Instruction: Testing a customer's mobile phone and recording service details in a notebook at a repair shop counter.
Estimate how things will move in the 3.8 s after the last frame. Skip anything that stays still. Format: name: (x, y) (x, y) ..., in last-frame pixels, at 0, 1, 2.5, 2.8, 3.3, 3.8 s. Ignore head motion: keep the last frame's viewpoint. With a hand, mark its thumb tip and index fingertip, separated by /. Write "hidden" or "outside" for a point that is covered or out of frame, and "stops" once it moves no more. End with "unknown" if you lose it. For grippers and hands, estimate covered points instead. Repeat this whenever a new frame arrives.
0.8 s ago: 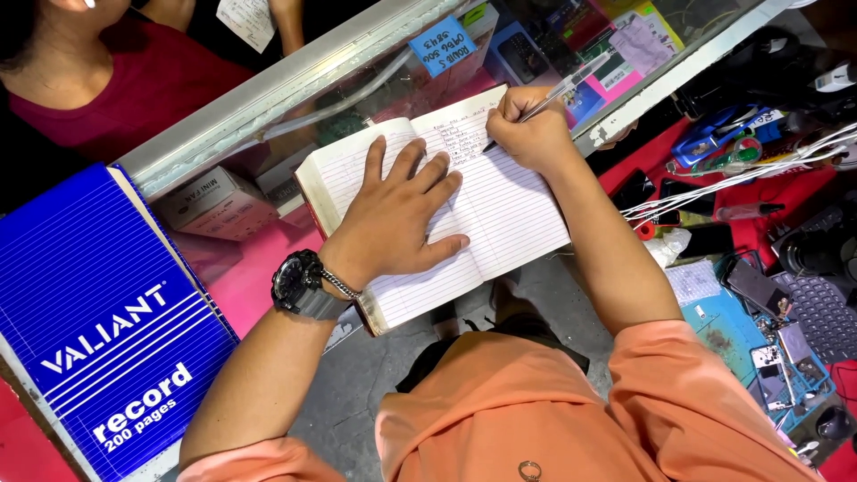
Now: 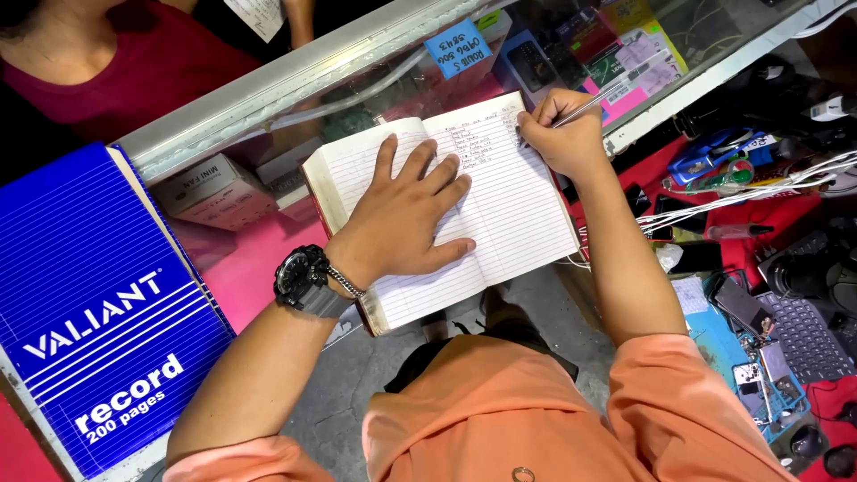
clear ballpoint pen: (584, 106) (585, 103) (590, 101) (620, 90) (630, 91) (586, 157)
left hand: (472, 243)/(467, 179) (473, 244)/(467, 180) (473, 245)/(467, 179) (472, 245)/(467, 179) (473, 246)/(467, 188) (475, 249)/(463, 197)
right hand: (521, 113)/(545, 132) (517, 112)/(539, 133) (530, 112)/(549, 131) (544, 108)/(557, 122) (572, 67)/(568, 98) (522, 113)/(505, 131)

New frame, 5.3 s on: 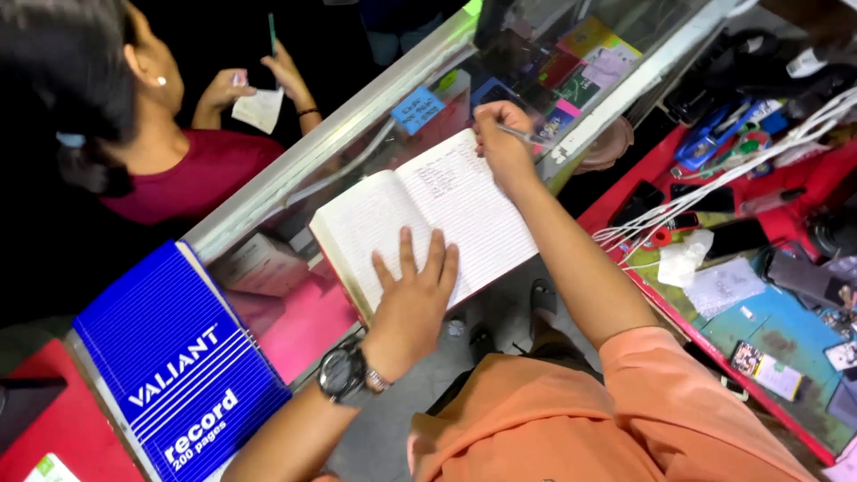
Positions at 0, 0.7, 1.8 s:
red-covered lined notebook: (423, 228) (438, 198) hidden
clear ballpoint pen: (517, 134) (529, 137) (678, 363)
left hand: (427, 324)/(451, 252) (390, 284)/(417, 235) (358, 340)/(351, 341)
right hand: (480, 111)/(475, 116) (493, 107)/(487, 107) (655, 392)/(656, 370)

